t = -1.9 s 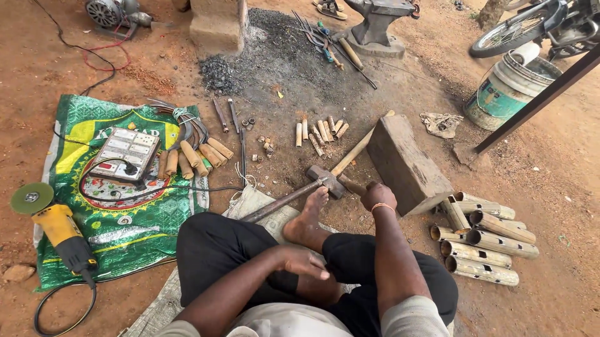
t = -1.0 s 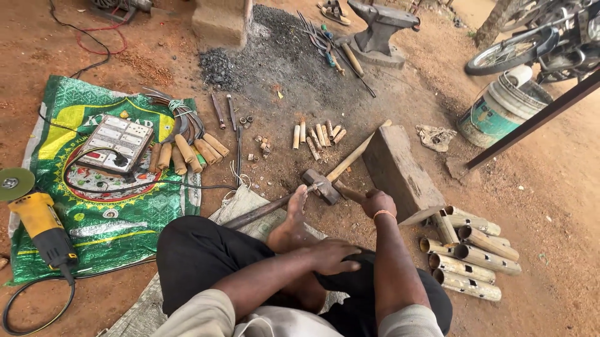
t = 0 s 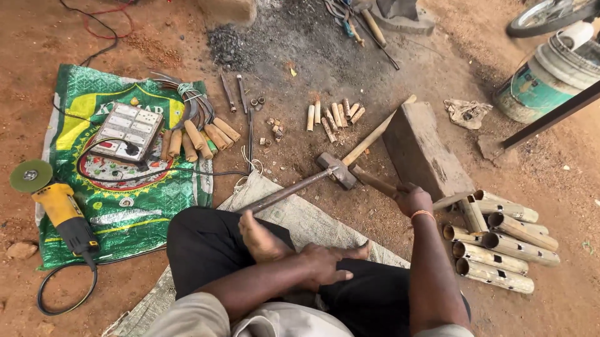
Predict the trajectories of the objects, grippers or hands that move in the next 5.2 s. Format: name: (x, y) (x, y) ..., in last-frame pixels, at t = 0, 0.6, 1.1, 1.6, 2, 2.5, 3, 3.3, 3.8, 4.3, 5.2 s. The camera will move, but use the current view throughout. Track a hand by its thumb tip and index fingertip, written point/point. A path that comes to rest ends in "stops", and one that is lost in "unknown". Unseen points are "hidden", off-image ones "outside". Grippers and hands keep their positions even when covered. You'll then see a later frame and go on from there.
short wooden-handled hammer: (379, 185) (376, 200) (395, 174) (510, 132) (496, 182) (439, 192) (451, 178) (430, 161) (421, 157) (387, 177) (433, 185)
tapered steel rod: (285, 192) (285, 192) (294, 191) (291, 192) (291, 192) (294, 194) (296, 206) (296, 206) (299, 209) (298, 214) (298, 208)
left hand: (350, 276)/(342, 262) (328, 216)/(321, 205) (307, 190)/(292, 181) (300, 192)/(289, 192) (301, 190)/(291, 191) (303, 193)/(293, 191) (306, 201)/(297, 208) (311, 199)/(297, 202) (311, 203)/(302, 210) (310, 206)/(299, 205) (311, 200)/(303, 210)
right hand: (394, 195)/(397, 188) (385, 223)/(390, 212) (387, 195)/(388, 190) (513, 106)/(514, 109) (450, 187)/(456, 183) (410, 210)/(417, 209) (412, 193)/(418, 192) (401, 157)/(410, 154) (394, 170)/(397, 177) (379, 202)/(381, 194) (394, 180)/(401, 182)

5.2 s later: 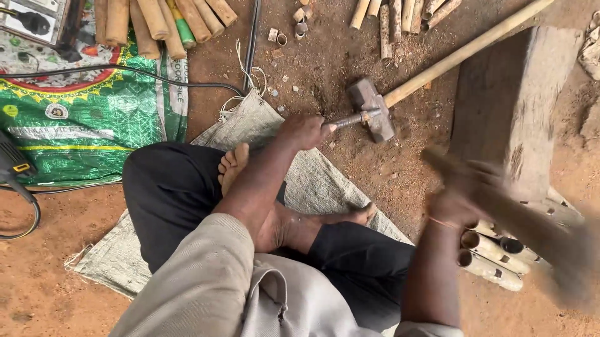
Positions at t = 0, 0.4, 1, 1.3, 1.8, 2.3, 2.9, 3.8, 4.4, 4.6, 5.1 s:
short wooden-handled hammer: (506, 213) (523, 180) (495, 171) (384, 150) (471, 197) (523, 226) (533, 188) (494, 199) (402, 162) (409, 159) (397, 158)
tapered steel rod: (309, 131) (311, 128) (311, 130) (310, 133) (306, 131) (304, 130) (302, 130) (311, 130) (305, 133) (305, 136) (315, 144)
small metal ring: hidden hidden hidden hidden hidden hidden hidden hidden hidden (371, 119) (375, 131)
left hand: (331, 129)/(316, 134) (325, 129)/(317, 129) (333, 132)/(320, 128) (328, 137)/(319, 125) (335, 134)/(320, 128) (324, 142)/(320, 133) (330, 133)/(319, 131) (335, 124)/(324, 131) (330, 118)/(323, 122) (332, 117)/(325, 118) (340, 143)/(330, 135)
right hand: (457, 172)/(465, 180) (460, 178)/(468, 164) (444, 160)/(457, 151) (391, 172)/(401, 154) (427, 165)/(433, 159) (461, 168)/(471, 174) (465, 168)/(474, 168) (441, 154)/(451, 148) (406, 163)/(415, 159) (402, 173)/(411, 168) (403, 179)/(410, 171)

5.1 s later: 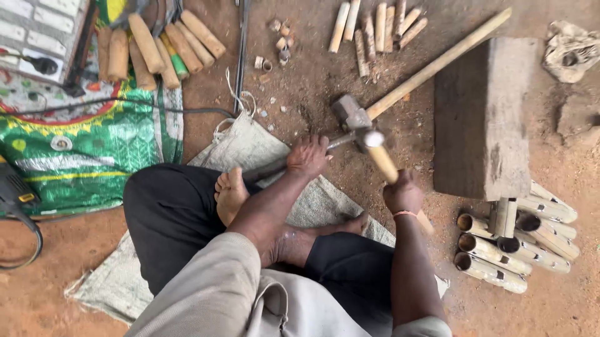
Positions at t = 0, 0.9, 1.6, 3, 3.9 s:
short wooden-handled hammer: (385, 165) (408, 283) hidden (414, 170) (470, 173)
tapered steel rod: (305, 156) (314, 175) (298, 181) (285, 144) (279, 148)
small metal ring: (359, 140) (369, 190) (382, 217) (357, 130) (333, 129)
left hand: (329, 154)/(318, 147) (330, 188)/(324, 165) (321, 193)/(312, 177) (305, 152)/(293, 138) (295, 152)/(283, 143)
right hand: (392, 185)/(399, 177) (352, 196)/(362, 168) (356, 219)/(388, 201) (395, 188)/(412, 177) (418, 175)/(444, 172)

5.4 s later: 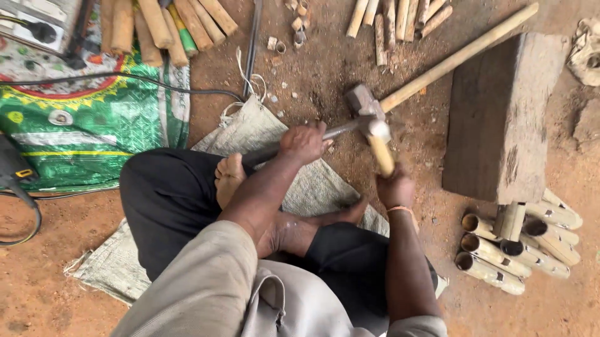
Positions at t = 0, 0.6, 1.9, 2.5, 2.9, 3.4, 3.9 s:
short wooden-handled hammer: (382, 155) (382, 152) (441, 160) (470, 170) (386, 156) (386, 162) (407, 174)
left hand: (327, 141)/(315, 127) (330, 138)/(319, 132) (329, 131)/(319, 135) (333, 142)/(320, 133) (333, 136)/(321, 133) (329, 142)/(322, 133) (337, 146)/(326, 141)
right hand: (379, 174)/(389, 168) (374, 172)/(386, 168) (410, 170)/(420, 165) (425, 179)/(427, 177) (382, 178)/(392, 169) (387, 183)/(394, 175) (405, 183)/(406, 180)

